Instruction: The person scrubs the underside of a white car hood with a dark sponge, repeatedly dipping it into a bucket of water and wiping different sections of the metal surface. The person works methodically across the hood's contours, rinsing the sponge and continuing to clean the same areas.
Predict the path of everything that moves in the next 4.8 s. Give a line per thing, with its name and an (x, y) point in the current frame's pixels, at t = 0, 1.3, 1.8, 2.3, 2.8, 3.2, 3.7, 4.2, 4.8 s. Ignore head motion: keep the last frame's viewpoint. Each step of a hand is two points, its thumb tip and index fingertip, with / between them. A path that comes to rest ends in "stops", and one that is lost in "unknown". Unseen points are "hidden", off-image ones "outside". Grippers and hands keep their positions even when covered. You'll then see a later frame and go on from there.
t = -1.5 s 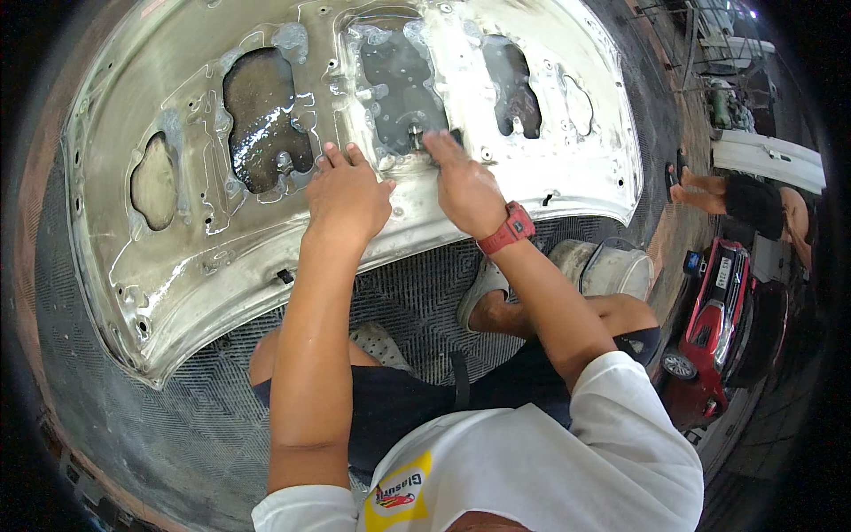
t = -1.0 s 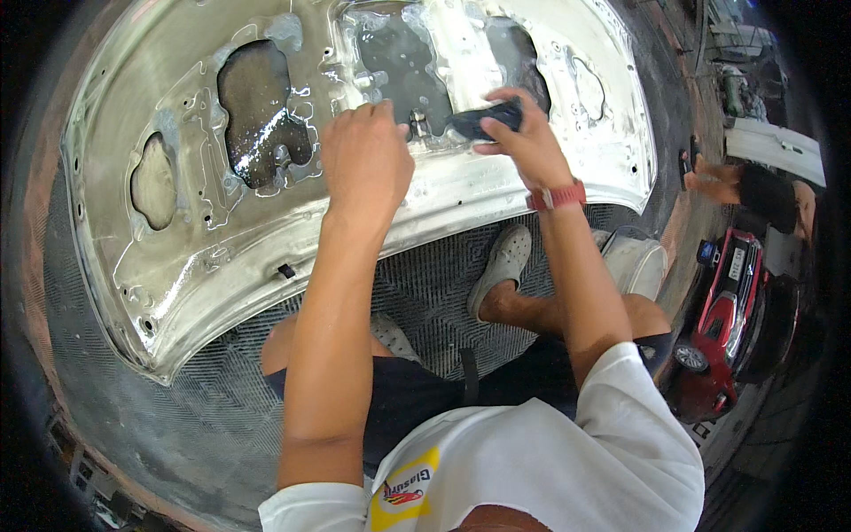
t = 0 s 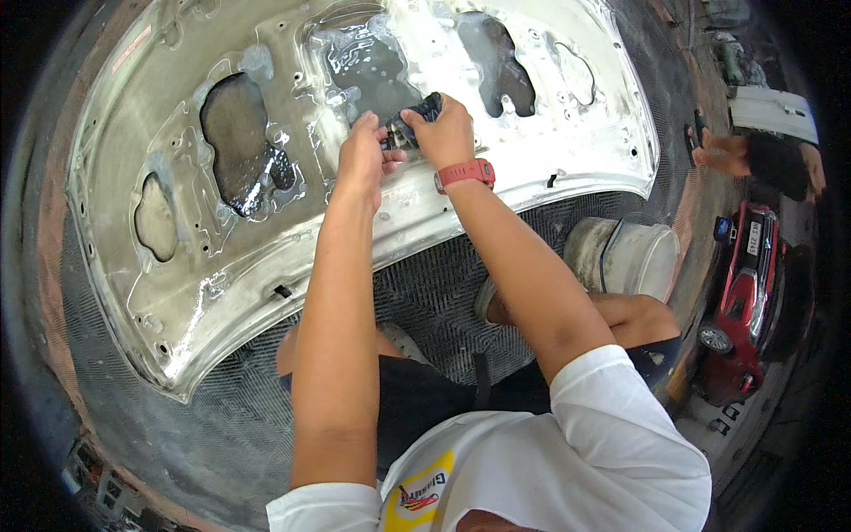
dark scrubbing sponge: (415, 118) (395, 126) (485, 144) (438, 141) (421, 183) (453, 172) (556, 127) (521, 143) (463, 155)
left hand: (372, 115)/(374, 119) (351, 116)/(354, 114) (333, 108)/(322, 97) (329, 115)/(316, 105) (343, 158)/(316, 145) (345, 159)/(318, 138) (347, 163)/(316, 140) (348, 160)/(318, 140) (313, 154)/(288, 139)
right hand: (402, 118)/(419, 115) (395, 136)/(404, 120) (492, 162)/(476, 129) (431, 178)/(413, 143) (446, 203)/(423, 169) (470, 195)/(450, 165) (568, 142)/(549, 115) (529, 168)/(513, 137) (470, 187)/(442, 158)

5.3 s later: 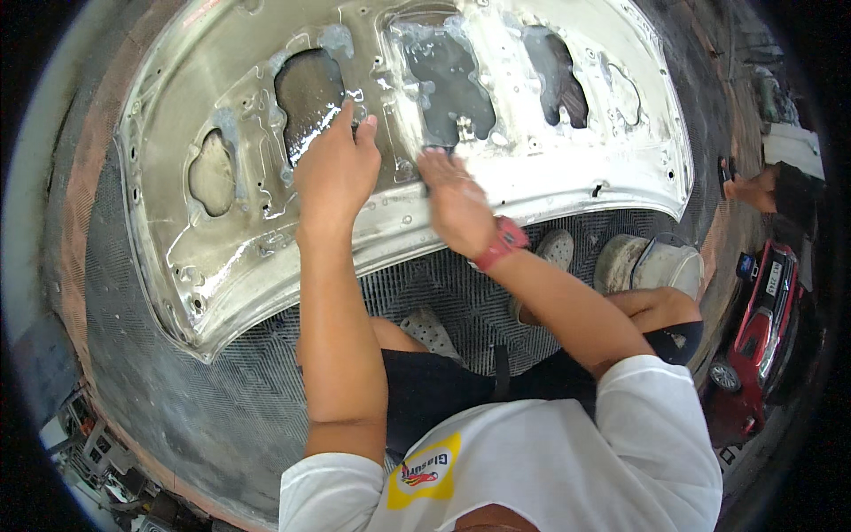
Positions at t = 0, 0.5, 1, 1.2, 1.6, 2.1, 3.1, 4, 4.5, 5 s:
dark scrubbing sponge: (435, 158) (408, 85) (518, 147) (438, 152) (430, 143) (480, 155) (460, 133) (436, 191) (427, 178) (393, 137)
left hand: (367, 122)/(343, 110) (372, 123)/(348, 112) (387, 121)/(363, 107) (386, 120)/(363, 105) (373, 129)/(350, 115) (402, 130)/(377, 110) (447, 129)/(444, 132) (439, 191)/(430, 165) (401, 202)/(434, 160) (411, 158)/(404, 127)
right hand: (435, 187)/(423, 151) (390, 114)/(397, 75) (512, 179)/(495, 153) (438, 182)/(427, 149) (435, 173)/(425, 140) (480, 181)/(472, 151) (482, 117)/(483, 120) (519, 57)/(512, 54) (512, 96)/(513, 77) (485, 113)/(488, 80)

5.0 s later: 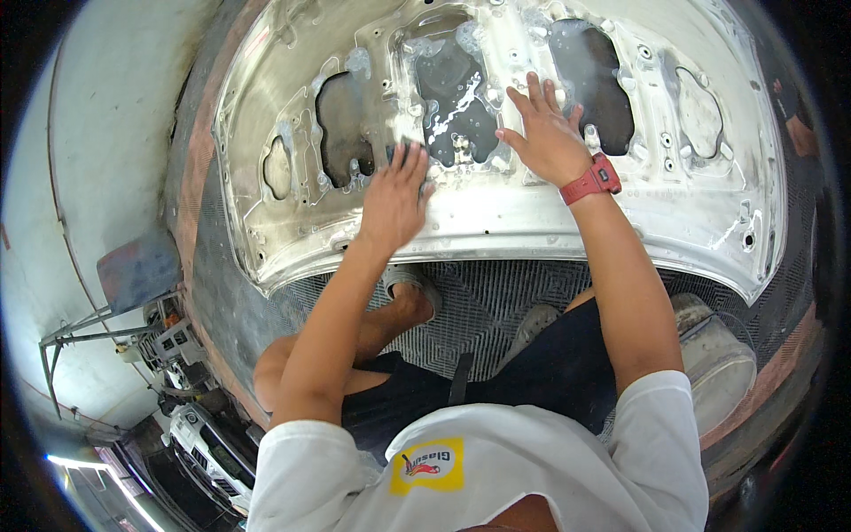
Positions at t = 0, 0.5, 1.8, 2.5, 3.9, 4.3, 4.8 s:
dark scrubbing sponge: (403, 154) (391, 93) (412, 39) (471, 120) (451, 34) (457, 37) (374, 55)
left hand: (418, 175)/(416, 144) (412, 108)/(408, 84) (405, 45)/(402, 34) (435, 114)/(450, 95) (452, 62)/(443, 29) (465, 57)/(460, 29) (394, 83)/(388, 51)
right hand: (500, 131)/(512, 90) (503, 136)/(514, 93) (500, 116)/(506, 91) (500, 102)/(501, 100) (497, 143)/(511, 99) stops

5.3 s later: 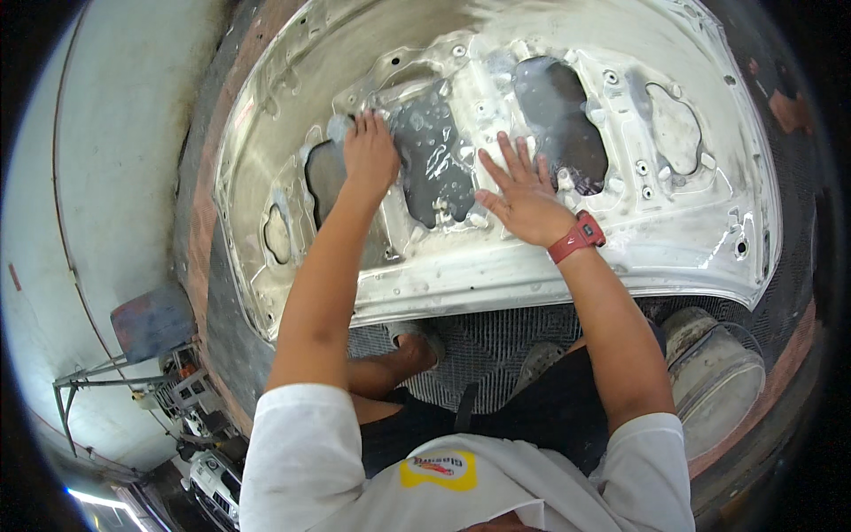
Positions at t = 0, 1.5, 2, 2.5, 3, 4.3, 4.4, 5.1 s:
dark scrubbing sponge: (368, 121) (368, 130) (360, 110) (407, 86) (416, 94) (413, 94) (443, 107) (432, 118)
left hand: (378, 142)/(371, 112) (375, 150)/(385, 123) (385, 128)/(373, 101) (427, 111)/(428, 81) (418, 117)/(435, 86) (439, 107)/(430, 82) (461, 121)/(451, 93) (446, 147)/(450, 112)

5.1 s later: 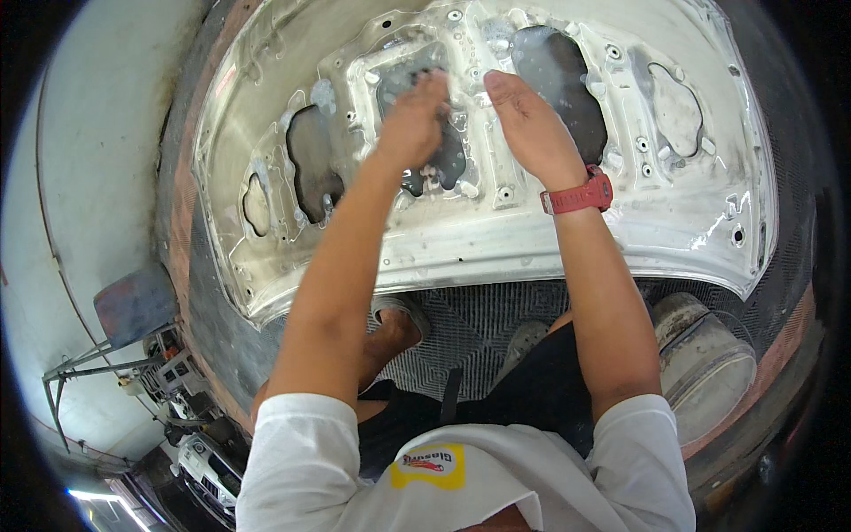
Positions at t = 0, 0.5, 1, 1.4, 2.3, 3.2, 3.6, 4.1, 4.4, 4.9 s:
dark scrubbing sponge: (425, 82) (397, 94) (462, 117) (789, 342) (743, 396) (429, 120) (424, 116) (436, 74) (418, 92) (429, 67)
left hand: (438, 113)/(445, 77) (408, 117)/(413, 90) (441, 102)/(454, 89) (444, 219)/(442, 180) (377, 225)/(363, 189) (398, 183)/(390, 140) (410, 200)/(387, 141) (409, 200)/(385, 141) (415, 197)/(390, 138) (408, 196)/(387, 140)
right hand: (493, 78)/(495, 76) (488, 80)/(489, 84) (465, 120)/(481, 98) (784, 321)/(792, 304) (750, 368)/(742, 380) (448, 142)/(414, 119) (449, 135)/(412, 113) (445, 94)/(420, 76) (437, 107)/(409, 94) (439, 84)/(427, 66)

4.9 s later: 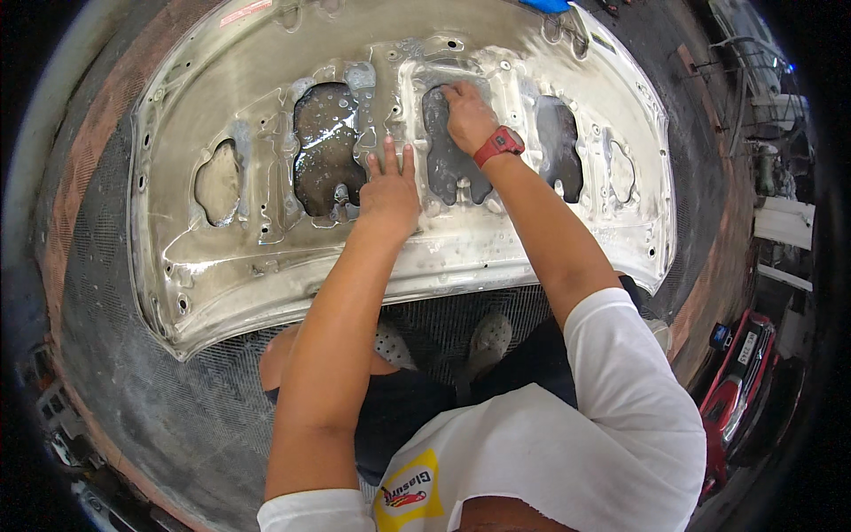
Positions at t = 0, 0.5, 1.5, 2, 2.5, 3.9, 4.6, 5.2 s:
dark scrubbing sponge: (456, 93) (447, 127) (456, 102) (455, 142) (444, 102) (479, 162) (479, 185) (472, 217)
right hand: (461, 110)/(451, 91) (463, 141)/(442, 122) (466, 130)/(444, 109) (468, 169)/(442, 152) (454, 126)/(433, 102) (491, 193)/(465, 175) (479, 219)/(469, 186) (482, 242)/(464, 207)

